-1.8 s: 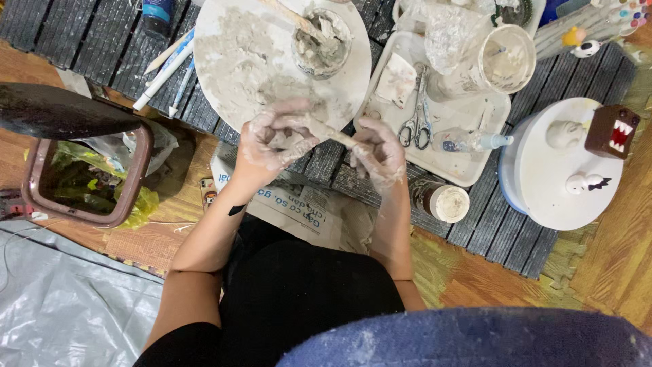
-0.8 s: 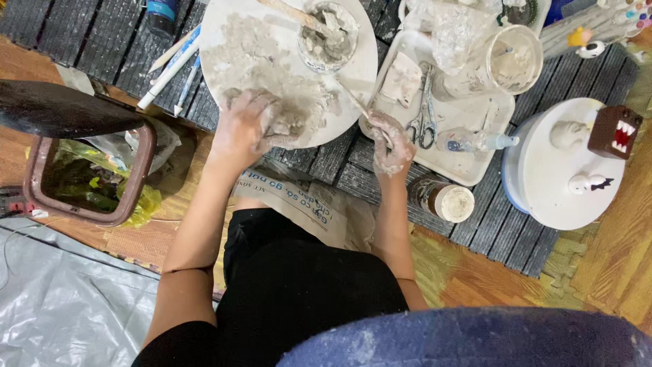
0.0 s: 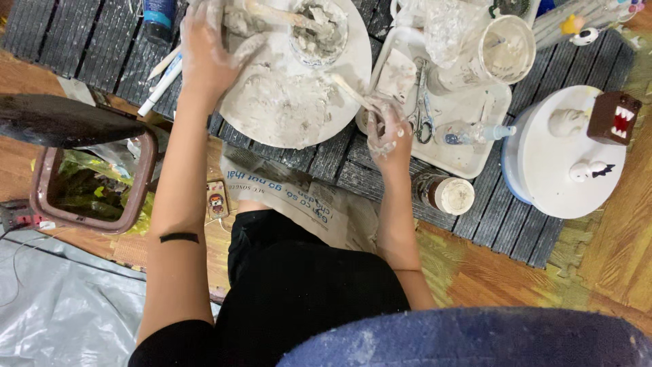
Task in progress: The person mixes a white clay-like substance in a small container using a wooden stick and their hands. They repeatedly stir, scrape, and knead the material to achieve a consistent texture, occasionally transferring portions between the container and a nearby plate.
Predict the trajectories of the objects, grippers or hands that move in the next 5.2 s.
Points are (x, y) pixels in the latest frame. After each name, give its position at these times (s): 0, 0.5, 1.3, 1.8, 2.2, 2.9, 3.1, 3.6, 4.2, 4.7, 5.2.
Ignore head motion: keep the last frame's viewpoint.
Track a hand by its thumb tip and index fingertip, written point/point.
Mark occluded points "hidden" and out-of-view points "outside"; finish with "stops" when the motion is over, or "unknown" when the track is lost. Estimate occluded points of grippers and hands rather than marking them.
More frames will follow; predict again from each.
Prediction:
round white turntable plate: (284, 61) (287, 59) (286, 59) (289, 57) (289, 59) (293, 55) (289, 56) (288, 50) (283, 47) (288, 52) (288, 52)
small round container of clay: (319, 33) (319, 33) (319, 33) (319, 33) (319, 33) (319, 33) (319, 33) (319, 33) (319, 33) (307, 11) (317, 8)
lump of grey clay: (239, 20) (228, 61) stops
clay-coated wooden sculpting knife: (356, 96) (379, 86) (366, 95) (371, 36) (364, 63) (362, 50) (342, 90) (377, 39) (346, 107) (361, 15) (348, 19)
left hand: (262, 35)/outside (225, 58)/(211, 17) (276, 86)/(234, 60) (275, 95)/(238, 62) (269, 85)/(224, 57) (286, 94)/(247, 62) (285, 91)/(253, 65) (301, 99)/(262, 68) (299, 117)/(262, 76) (306, 50)/outside (304, 27)/outside
right hand: (373, 113)/(373, 99) (388, 102)/(391, 87) (368, 103)/(366, 92) (391, 54)/(382, 34) (388, 84)/(377, 71) (382, 70)/(367, 45) (370, 114)/(351, 89) (398, 62)/(382, 34) (361, 117)/(341, 104) (364, 23)/(360, 1) (373, 47)/(361, 25)

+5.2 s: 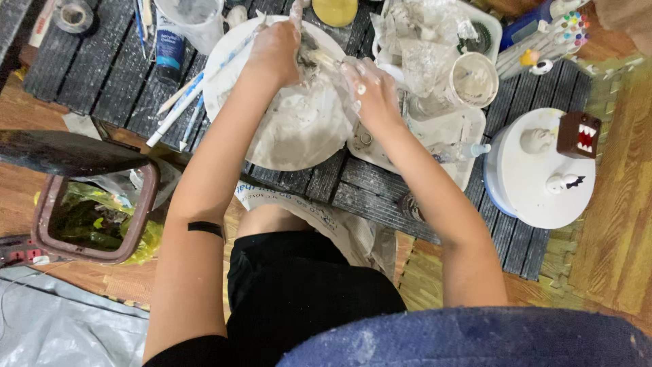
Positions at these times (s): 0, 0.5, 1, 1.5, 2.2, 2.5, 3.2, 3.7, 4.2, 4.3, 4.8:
small round container of clay: (306, 55) (267, 54) (267, 54) (267, 54) (267, 54) (267, 54) (267, 54) (267, 54) (267, 54) (267, 54) (275, 58)
clay-coated wooden sculpting knife: (332, 63) (370, 77) (339, 101) (317, 154) (318, 134) (324, 160) (300, 138) (346, 101) (347, 105) (340, 66) (309, 59)
left hand: (294, 70)/(290, 37) (296, 70)/(272, 1) (226, 108)/(197, 79) (274, 128)/(229, 90) (255, 126)/(219, 107) (254, 127)/(229, 115) (252, 133)/(238, 121) (257, 135)/(247, 122) (257, 132)/(228, 113) (272, 137)/(244, 116) (283, 80)/(253, 4)
right hand: (355, 85)/(343, 68) (381, 93)/(385, 75) (336, 106)/(337, 93) (331, 160)/(320, 151) (337, 144)/(318, 125) (348, 160)/(326, 148) (309, 144)/(309, 144) (348, 103)/(349, 95) (348, 104)/(344, 91) (343, 75)/(340, 59) (331, 72)/(328, 57)

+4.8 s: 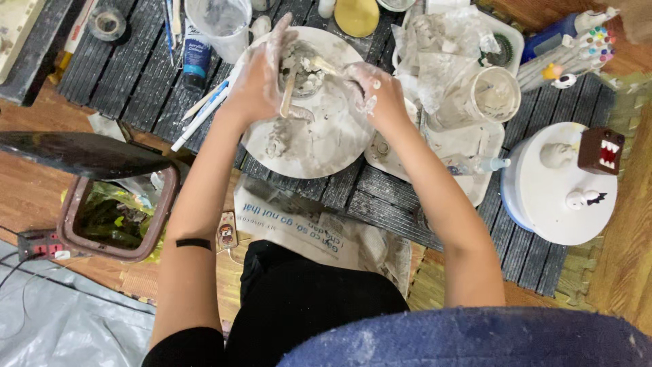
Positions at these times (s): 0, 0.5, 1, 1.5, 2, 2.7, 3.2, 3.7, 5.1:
clay-coated wooden sculpting knife: (332, 69) (344, 78) (397, 87) (371, 84) (391, 129) (354, 175) (385, 109) (374, 147) (363, 157)
left hand: (306, 88)/(282, 17) (303, 86)/(301, 19) (308, 94)/(292, 24) (286, 139)/(259, 80) (278, 131)/(278, 105) (288, 137)/(274, 102) (291, 142)/(264, 104) (304, 149)/(278, 118) (306, 149)/(287, 125)
right hand: (353, 82)/(350, 68) (358, 88)/(356, 78) (393, 105)/(395, 86) (385, 96)/(378, 80) (400, 137)/(394, 120) (367, 176)/(370, 180) (394, 109)/(389, 118) (383, 158)/(378, 147) (366, 159)/(362, 149)

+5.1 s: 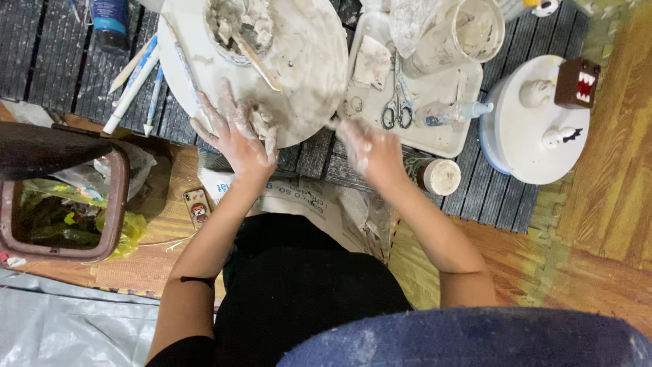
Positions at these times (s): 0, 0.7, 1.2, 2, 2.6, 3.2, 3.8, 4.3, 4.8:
round white turntable plate: (254, 58) (253, 57) (252, 58) (249, 59) (245, 61) (225, 70) stops
small round container of clay: (239, 26) (239, 26) (239, 26) (261, 28) (249, 38) (225, 111) (209, 113) (219, 113) (209, 113)
clay-coated wooden sculpting knife: (336, 125) (344, 134) (306, 33) (302, 58) (346, 80) (256, 62) stops
wooden stirring stick: (256, 62) (256, 62) (256, 62) (256, 62) (256, 62) (256, 62) (287, 82) (275, 103) (296, 115)
left hand: (273, 123)/(247, 97) (268, 119)/(233, 91) (245, 103)/(182, 18) (244, 74)/(222, 8) (272, 77)/outside (269, 150)/(239, 97) (278, 137)/(197, 75) (281, 135)/(203, 80) (271, 128)/(216, 82)
right hand: (340, 127)/(335, 115) (349, 139)/(346, 130) (320, 51)/(318, 30) (320, 78)/(317, 60) (354, 92)/(356, 80) (262, 131)/(266, 101) (318, 73)/(322, 61) (321, 112)/(310, 104) (333, 114)/(335, 110)

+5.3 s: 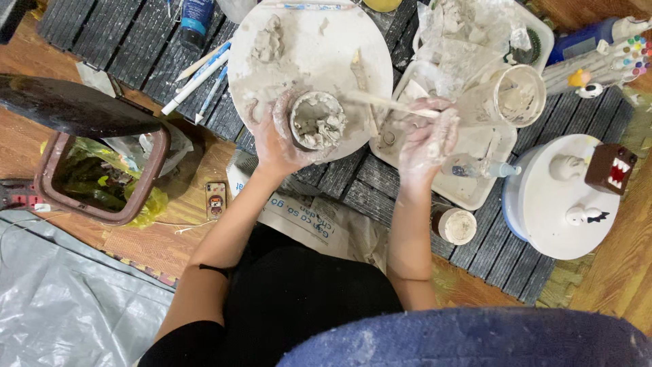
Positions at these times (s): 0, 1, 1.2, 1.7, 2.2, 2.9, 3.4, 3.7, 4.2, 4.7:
wooden stirring stick: (389, 104) (367, 132) (368, 113) (366, 144) (355, 114) (383, 150) (382, 130) (410, 112) (361, 121) (391, 107)
left hand: (335, 140)/(298, 91) (341, 151)/(279, 102) (326, 151)/(278, 93) (337, 144)/(288, 97) (338, 149)/(293, 87) (337, 145)/(289, 98) (337, 146)/(290, 95) (333, 145)/(281, 91) (330, 147)/(288, 89) (329, 148)/(281, 90)
right hand: (452, 113)/(432, 104) (422, 164)/(395, 159) (404, 153)/(393, 145) (403, 177)/(399, 170) (382, 177)/(378, 168) (441, 163)/(419, 160) (425, 129)/(410, 130) (460, 118)/(442, 118) (417, 122)/(403, 119) (439, 128)/(429, 117)

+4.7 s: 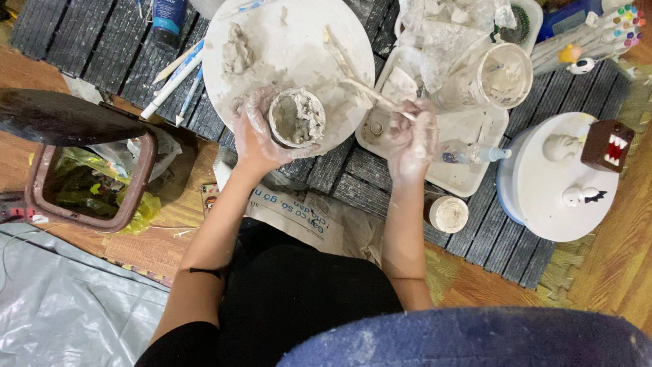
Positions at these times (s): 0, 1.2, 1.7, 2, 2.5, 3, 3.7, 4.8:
small round container of clay: (296, 118) (297, 121) (296, 122) (297, 121) (304, 101) (297, 89) (302, 95) (300, 96)
wooden stirring stick: (379, 99) (340, 84) (360, 90) (346, 89) (367, 75) (365, 107) (315, 116) (359, 126)
left hand: (318, 144)/(263, 88) (316, 147)/(275, 88) (313, 148)/(282, 93) (312, 149)/(283, 95) (323, 131)/(289, 72) (320, 119)/(260, 63) (323, 125)/(255, 60) (322, 126)/(261, 61)
right hand: (428, 117)/(418, 106) (400, 70)/(381, 69) (425, 85)/(400, 97) (406, 75)/(386, 76) (426, 77)/(404, 83) (426, 93)/(407, 99) (354, 115)/(353, 118) (403, 149)/(391, 146)

